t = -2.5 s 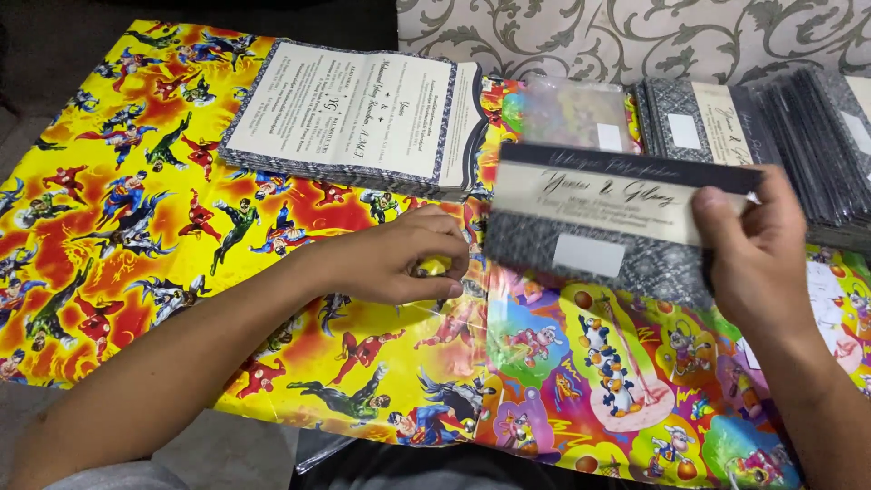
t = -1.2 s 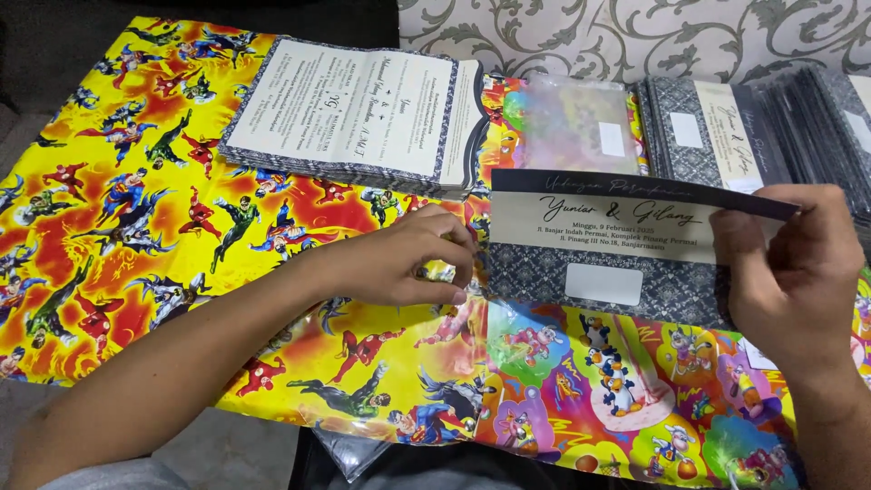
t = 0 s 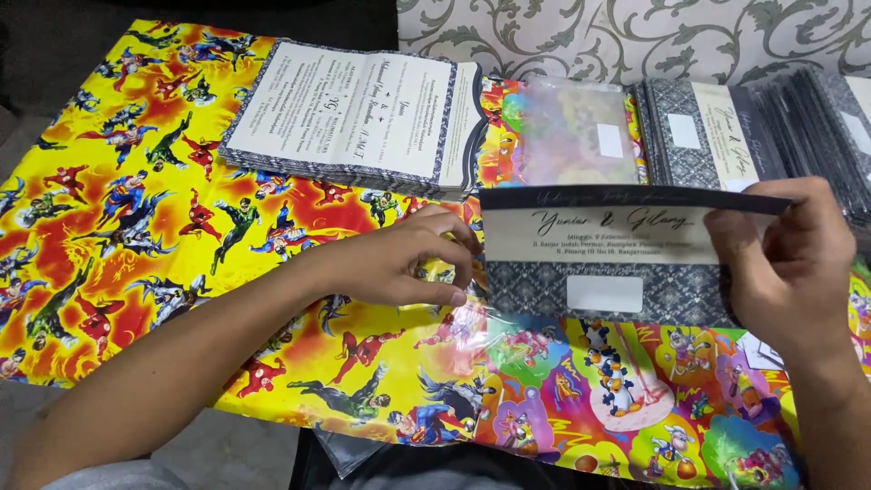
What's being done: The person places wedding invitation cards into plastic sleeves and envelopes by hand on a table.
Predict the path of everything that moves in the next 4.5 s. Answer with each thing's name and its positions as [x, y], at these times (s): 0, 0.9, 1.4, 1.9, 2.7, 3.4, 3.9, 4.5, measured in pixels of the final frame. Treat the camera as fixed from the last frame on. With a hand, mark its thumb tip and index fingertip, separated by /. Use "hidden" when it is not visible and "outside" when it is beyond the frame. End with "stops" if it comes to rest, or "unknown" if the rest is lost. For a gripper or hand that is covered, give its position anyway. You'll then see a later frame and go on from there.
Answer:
navy and cream folded wedding invitation: [626, 255] [609, 269] [597, 272] [584, 282] [572, 283] [564, 301] [555, 302] [585, 238]
clear plastic sleeve: [401, 316] [396, 320] [392, 322] [385, 329] [375, 341] [365, 358] [366, 346] [384, 244]
left hand: [463, 302]/[463, 296] [471, 295]/[472, 286] [469, 304]/[472, 294] [465, 314]/[466, 306] [470, 316]/[493, 289] [473, 291]/[496, 250] [472, 282]/[497, 236] [471, 298]/[484, 166]
right hand: [723, 213]/[747, 209] [702, 216]/[711, 204] [679, 221]/[674, 209] [662, 225]/[655, 228] [645, 231]/[636, 228] [634, 248]/[623, 230] [628, 246]/[619, 235] [671, 205]/[674, 195]

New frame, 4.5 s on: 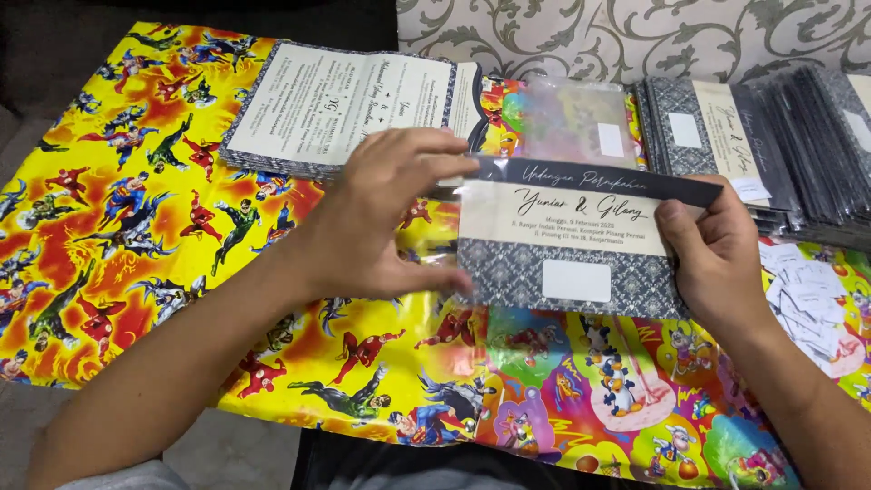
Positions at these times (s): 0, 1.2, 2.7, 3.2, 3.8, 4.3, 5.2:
navy and cream folded wedding invitation: [582, 238] [565, 248] [484, 259] [462, 278] [436, 308] [419, 318] [411, 318]
clear plastic sleeve: [381, 245] [403, 238] [457, 259] [454, 278] [436, 308] [421, 318] [415, 318]
left hand: [468, 298]/[480, 167] [483, 321]/[506, 183] [518, 347]/[549, 226] [497, 350]/[555, 253] [512, 356]/[555, 260] [519, 338]/[548, 288] [508, 292]/[532, 283]
right hand: [669, 205]/[672, 195] [649, 216]/[651, 209] [584, 264]/[597, 236] [596, 278]/[563, 254] [547, 290]/[528, 271] [537, 311]/[523, 302] [531, 319]/[514, 308]

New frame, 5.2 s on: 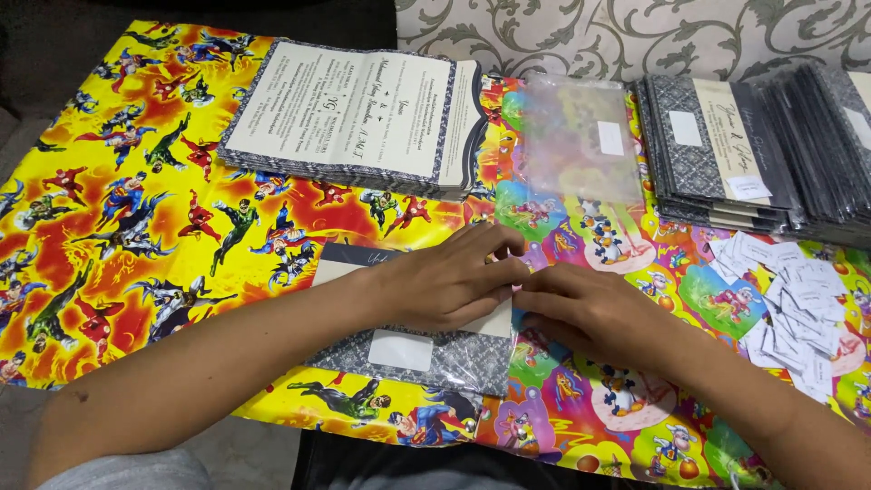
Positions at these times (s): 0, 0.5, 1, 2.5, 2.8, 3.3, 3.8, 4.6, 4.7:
left hand: [508, 293]/[533, 283] [508, 291]/[527, 280] [507, 290]/[521, 279] [503, 275]/[510, 264] [506, 277]/[509, 266] [500, 277]/[521, 260] [499, 279]/[517, 268] [499, 269]/[512, 269] [496, 268]/[511, 266]
right hand: [531, 319]/[514, 308] [537, 334]/[527, 330] [524, 344]/[512, 336] [520, 350]/[514, 341] [525, 352]/[519, 355] [529, 352]/[515, 346] [527, 364]/[517, 363] [532, 358]/[528, 362] [531, 359]/[525, 365]

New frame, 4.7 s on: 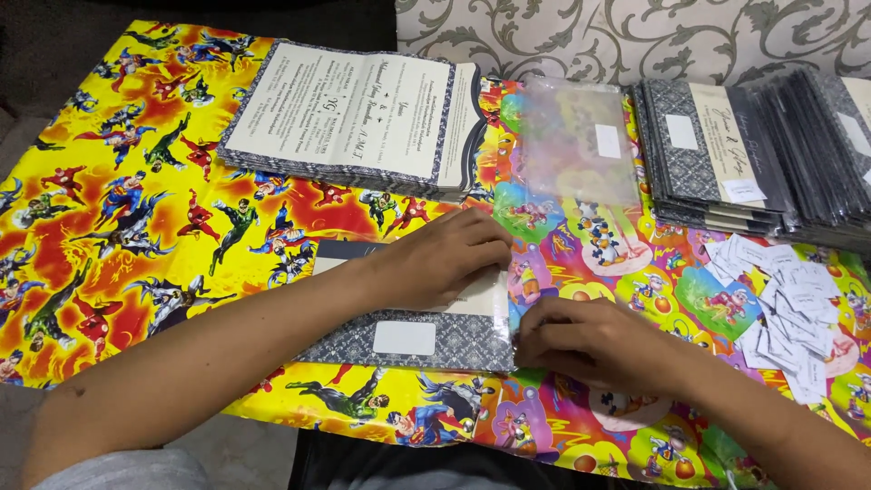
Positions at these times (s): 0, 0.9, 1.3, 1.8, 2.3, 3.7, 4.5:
navy and cream folded wedding invitation: [408, 306] [409, 307] [436, 296] [432, 296] [434, 296] [438, 297] [438, 303]
clear plastic sleeve: [414, 306] [415, 307] [441, 296] [438, 296] [440, 296] [443, 297] [443, 302]
small white paper slip: hidden hidden hidden hidden [765, 254] [525, 297] [527, 317]
left hand: [496, 268]/[510, 266] [500, 289]/[508, 286] [509, 346]/[518, 306] [502, 340]/[516, 306] [501, 313]/[509, 300] [496, 302]/[521, 308] [503, 319]/[521, 321]
right hand: [530, 358]/[524, 364] [536, 363]/[526, 358] [552, 337]/[546, 333] [752, 270]/[760, 247] [745, 262]/[758, 244] [545, 309]/[532, 306] [562, 316]/[533, 314]

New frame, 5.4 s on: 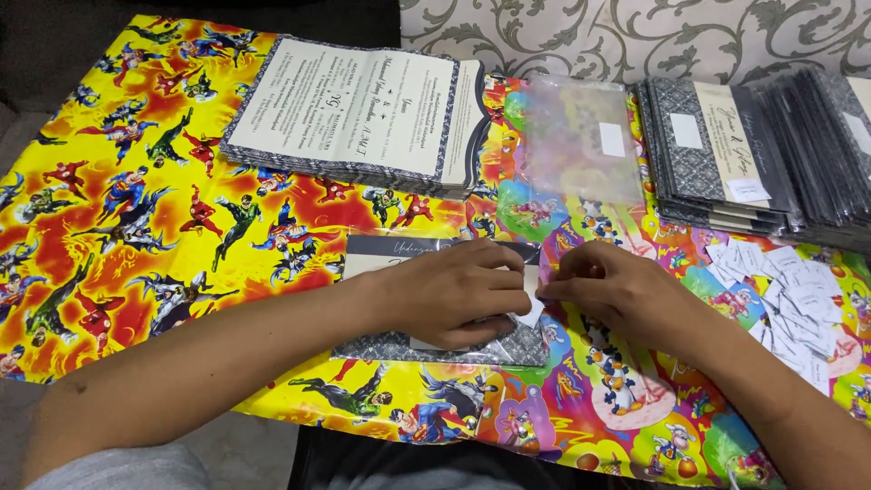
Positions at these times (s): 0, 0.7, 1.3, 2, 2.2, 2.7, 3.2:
small white paper slip: [528, 310] [524, 308] [508, 315] [498, 315] [492, 317] [488, 318] [493, 327]
left hand: [504, 322]/[522, 314] [503, 324]/[523, 314] [500, 325]/[521, 313] [511, 326]/[550, 307] [509, 300]/[532, 272] [502, 355]/[520, 285] [499, 347]/[539, 320]
right hand: [575, 300]/[547, 295] [562, 306]/[541, 303] [569, 298]/[547, 297] [567, 301]/[548, 300] [571, 301]/[553, 298] [565, 311]/[551, 305] [565, 313]/[561, 307]

